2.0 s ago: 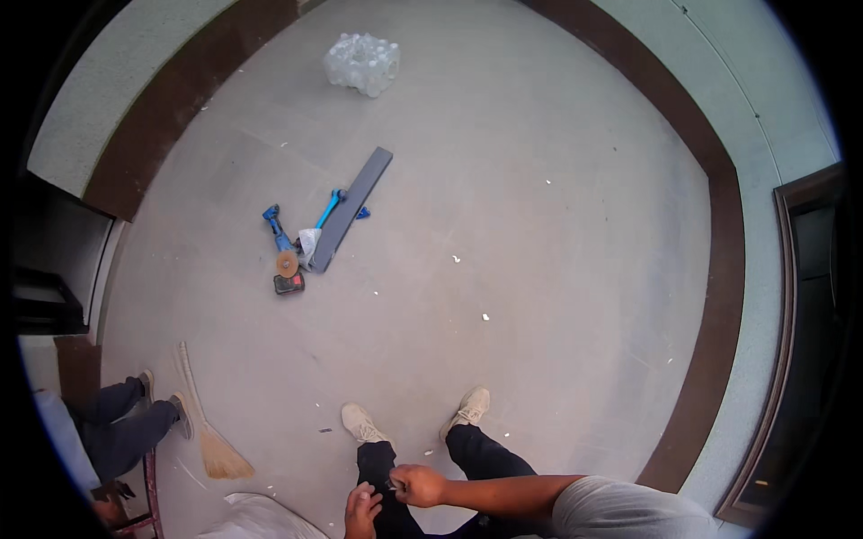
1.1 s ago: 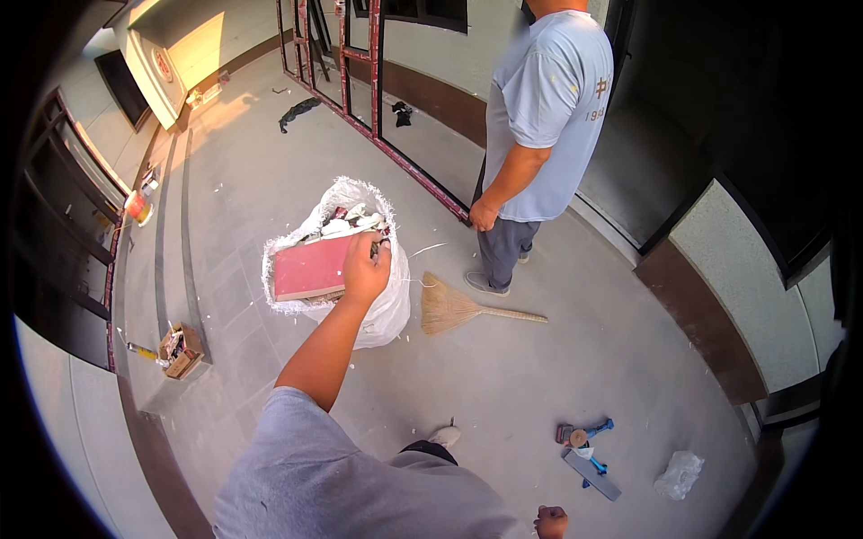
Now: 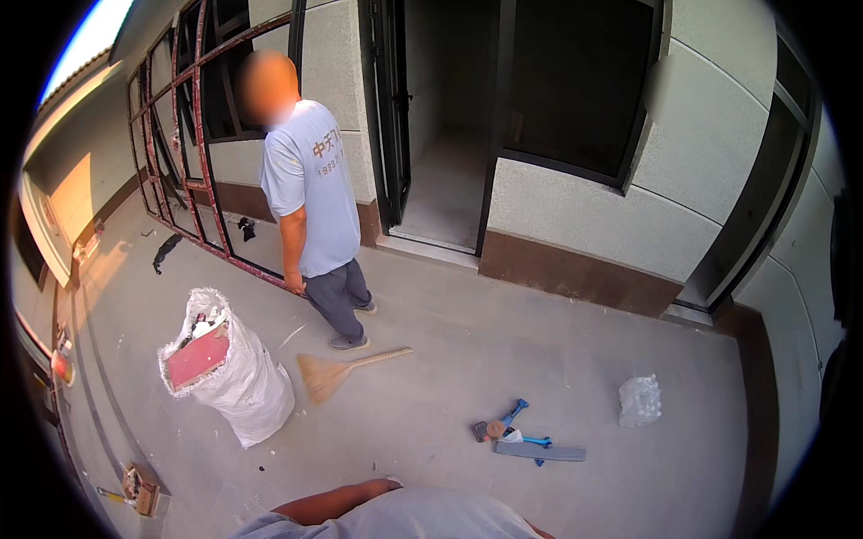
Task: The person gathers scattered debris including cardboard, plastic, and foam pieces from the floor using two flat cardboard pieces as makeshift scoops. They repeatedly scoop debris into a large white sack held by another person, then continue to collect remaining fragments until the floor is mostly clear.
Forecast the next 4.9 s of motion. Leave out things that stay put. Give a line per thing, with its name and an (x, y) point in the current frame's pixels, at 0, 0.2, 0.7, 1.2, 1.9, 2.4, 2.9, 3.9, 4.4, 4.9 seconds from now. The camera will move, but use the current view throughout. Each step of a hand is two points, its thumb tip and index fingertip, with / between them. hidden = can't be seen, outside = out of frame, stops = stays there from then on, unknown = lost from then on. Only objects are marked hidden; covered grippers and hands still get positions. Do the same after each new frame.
left hand: (399, 493)/(401, 495) (380, 493)/(381, 490) (338, 471)/(350, 468) outside unknown
right hand: (491, 483)/(495, 486) (488, 460)/(492, 463) (462, 414)/(467, 418) (467, 390)/(473, 390) (529, 438)/(536, 434) (463, 475)/(470, 471) (441, 442)/(449, 436) (353, 533)/(350, 526) outside outside

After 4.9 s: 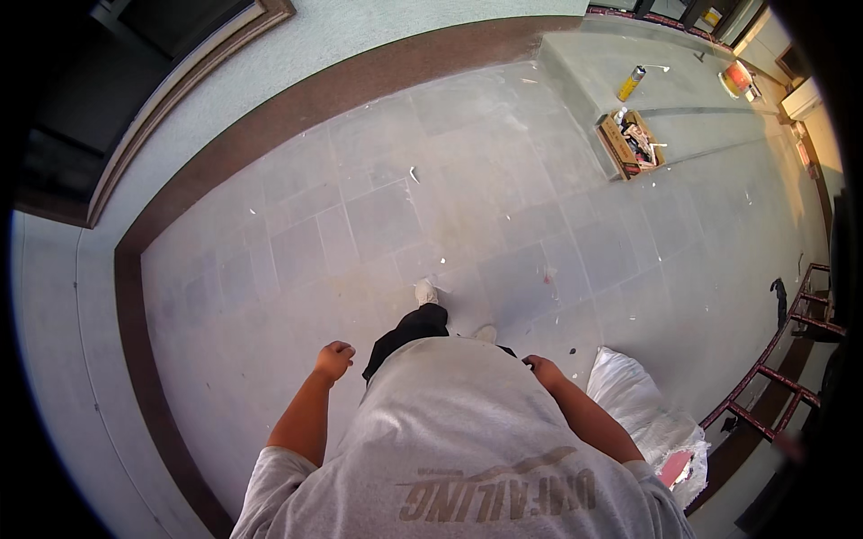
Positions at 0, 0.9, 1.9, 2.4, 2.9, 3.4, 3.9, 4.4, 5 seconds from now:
white printed paper scrap: (413, 172) (413, 172) (405, 177) (440, 239) (451, 270) (506, 268) (707, 463) hidden hidden
clear plastic wrapper: (435, 316) (435, 316) (435, 316) (435, 316) (428, 304) (474, 272) (685, 459) hidden hidden
left hand: (353, 351)/(353, 351) (391, 179)/(390, 181) (409, 188)/(403, 191) (426, 242)/(427, 242) (437, 265)/(437, 263) (486, 266)/(487, 263) (695, 453)/(699, 448) (593, 334)/(593, 330) (537, 269)/(540, 263)
right hand: (519, 368)/(523, 364) (429, 327)/(436, 332) (459, 329)/(461, 338) (463, 328)/(466, 334) (465, 351)/(470, 355) (454, 340)/(455, 348) (476, 331)/(471, 335) (475, 318)/(478, 327) (475, 330)/(479, 346)

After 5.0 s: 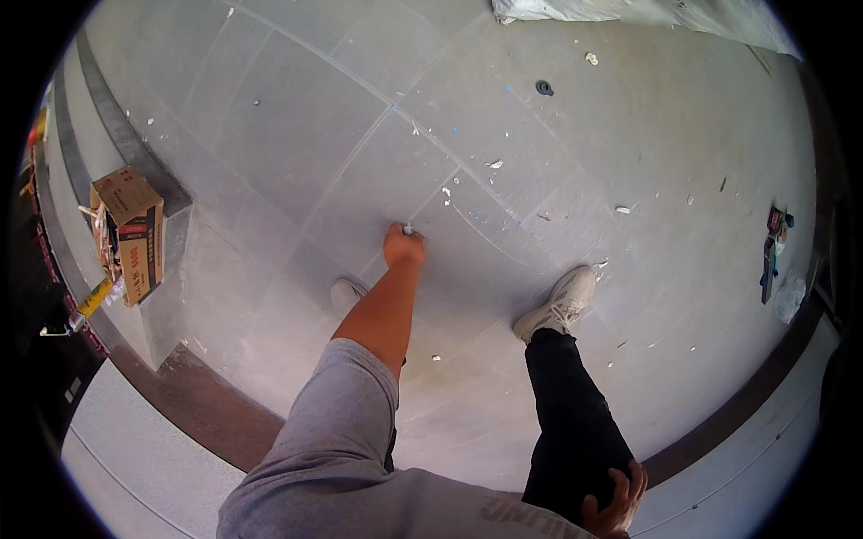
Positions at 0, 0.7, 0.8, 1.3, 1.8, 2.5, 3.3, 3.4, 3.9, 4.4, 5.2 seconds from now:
clear plastic water bottle: (116, 288) (116, 288) (116, 288) (116, 288) (116, 288) (116, 288) (129, 286) (127, 286) (51, 383) hidden hidden
right hand: (588, 495)/(616, 465) (593, 484)/(607, 454) (594, 483)/(607, 452) (592, 449)/(604, 427) (475, 497)/(497, 453) unknown

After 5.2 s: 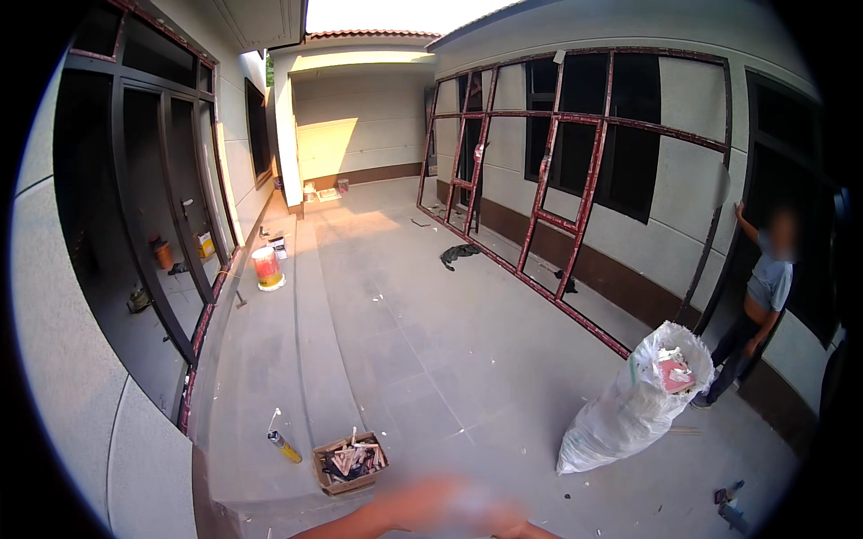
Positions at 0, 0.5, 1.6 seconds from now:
clear plastic water bottle: (467, 509) (448, 536) hidden
left hand: (460, 503)/(469, 491) (440, 532)/(453, 519) outside
right hand: (467, 519)/(467, 502) outside/(459, 530) outside

